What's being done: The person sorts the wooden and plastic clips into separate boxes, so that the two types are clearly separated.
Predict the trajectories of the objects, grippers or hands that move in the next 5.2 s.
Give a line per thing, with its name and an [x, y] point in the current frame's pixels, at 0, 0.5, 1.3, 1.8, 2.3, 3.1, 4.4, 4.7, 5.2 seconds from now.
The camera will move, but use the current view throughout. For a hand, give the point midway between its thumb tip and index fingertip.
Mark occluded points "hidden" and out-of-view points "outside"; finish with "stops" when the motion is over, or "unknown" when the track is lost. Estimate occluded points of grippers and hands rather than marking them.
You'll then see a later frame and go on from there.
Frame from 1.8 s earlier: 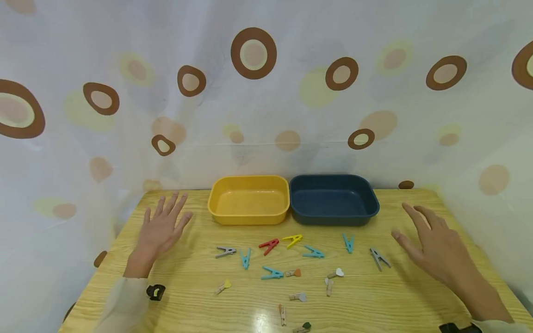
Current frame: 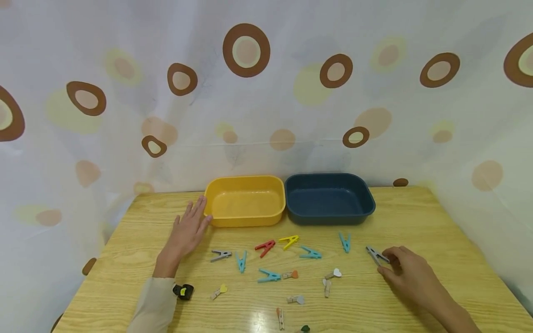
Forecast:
grey plastic clip: [376, 255] [371, 256] [351, 241] [327, 230] [299, 222] [258, 205] [223, 212] stops
right hand: [381, 260] [380, 259] [364, 244] [340, 231] [313, 222] [273, 204] [237, 199] [242, 197] [256, 197]

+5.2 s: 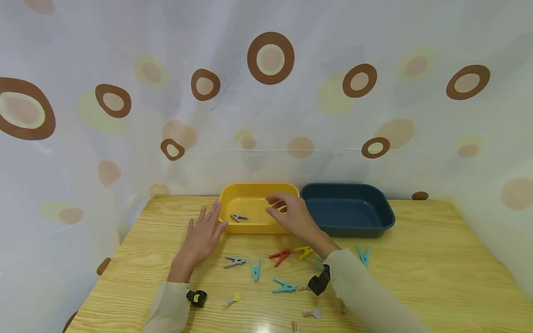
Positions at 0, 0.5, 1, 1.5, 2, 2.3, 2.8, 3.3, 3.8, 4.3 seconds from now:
right hand: [272, 204] [304, 214] [332, 226] [356, 235] [361, 245] [363, 248] [367, 252] stops

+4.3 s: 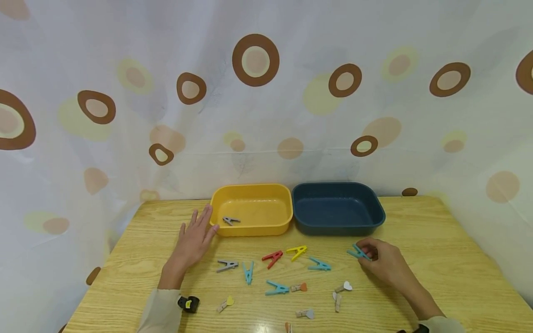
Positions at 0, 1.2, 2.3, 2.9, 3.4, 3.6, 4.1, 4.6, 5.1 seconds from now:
light blue plastic clip: [360, 253] [360, 253] [350, 246] [319, 231] [288, 213] [277, 208] [257, 203] [239, 198] [238, 212]
right hand: [359, 250] [358, 250] [351, 244] [323, 231] [293, 212] [283, 208] [264, 203] [247, 198] [249, 201]

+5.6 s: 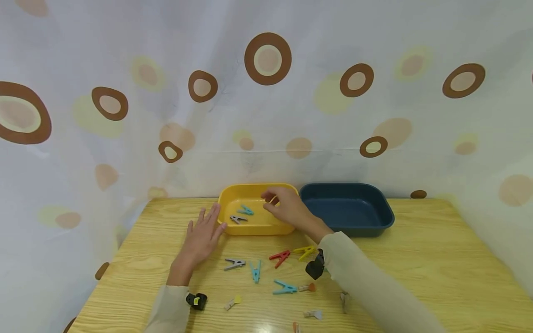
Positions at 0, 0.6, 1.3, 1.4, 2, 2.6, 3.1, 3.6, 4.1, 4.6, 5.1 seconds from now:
light blue plastic clip: [329, 266] [329, 266] [329, 266] [329, 266] [330, 267] [334, 263] [325, 245] [313, 232] [299, 220] [287, 211] [279, 207]
right hand: [268, 201] [293, 215] [322, 245] [323, 250] [327, 264] [332, 257] [326, 242] [315, 232] [302, 218] [293, 211] [284, 205]

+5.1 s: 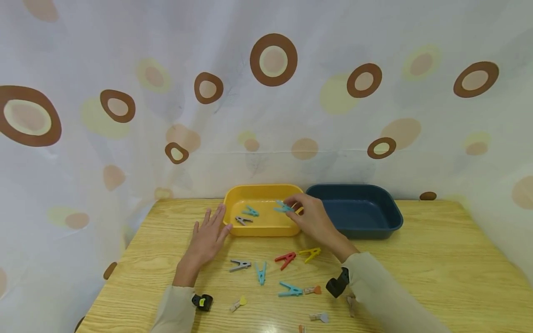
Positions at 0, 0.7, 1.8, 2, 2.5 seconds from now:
light blue plastic clip: [284, 208] [268, 200] [264, 206] stops
right hand: [290, 207] [274, 199] [271, 196] [271, 195] [277, 200]

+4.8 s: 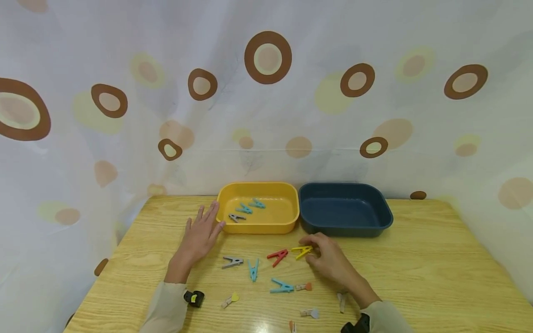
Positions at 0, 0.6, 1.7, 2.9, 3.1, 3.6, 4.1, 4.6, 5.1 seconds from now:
yellow plastic clip: [303, 251] [303, 251] [303, 249] [303, 247] [303, 247] [303, 243] [298, 234] [295, 217] [287, 204]
right hand: [307, 246] [309, 250] [309, 248] [309, 246] [308, 246] [308, 242] [304, 235] [301, 216] [294, 203]

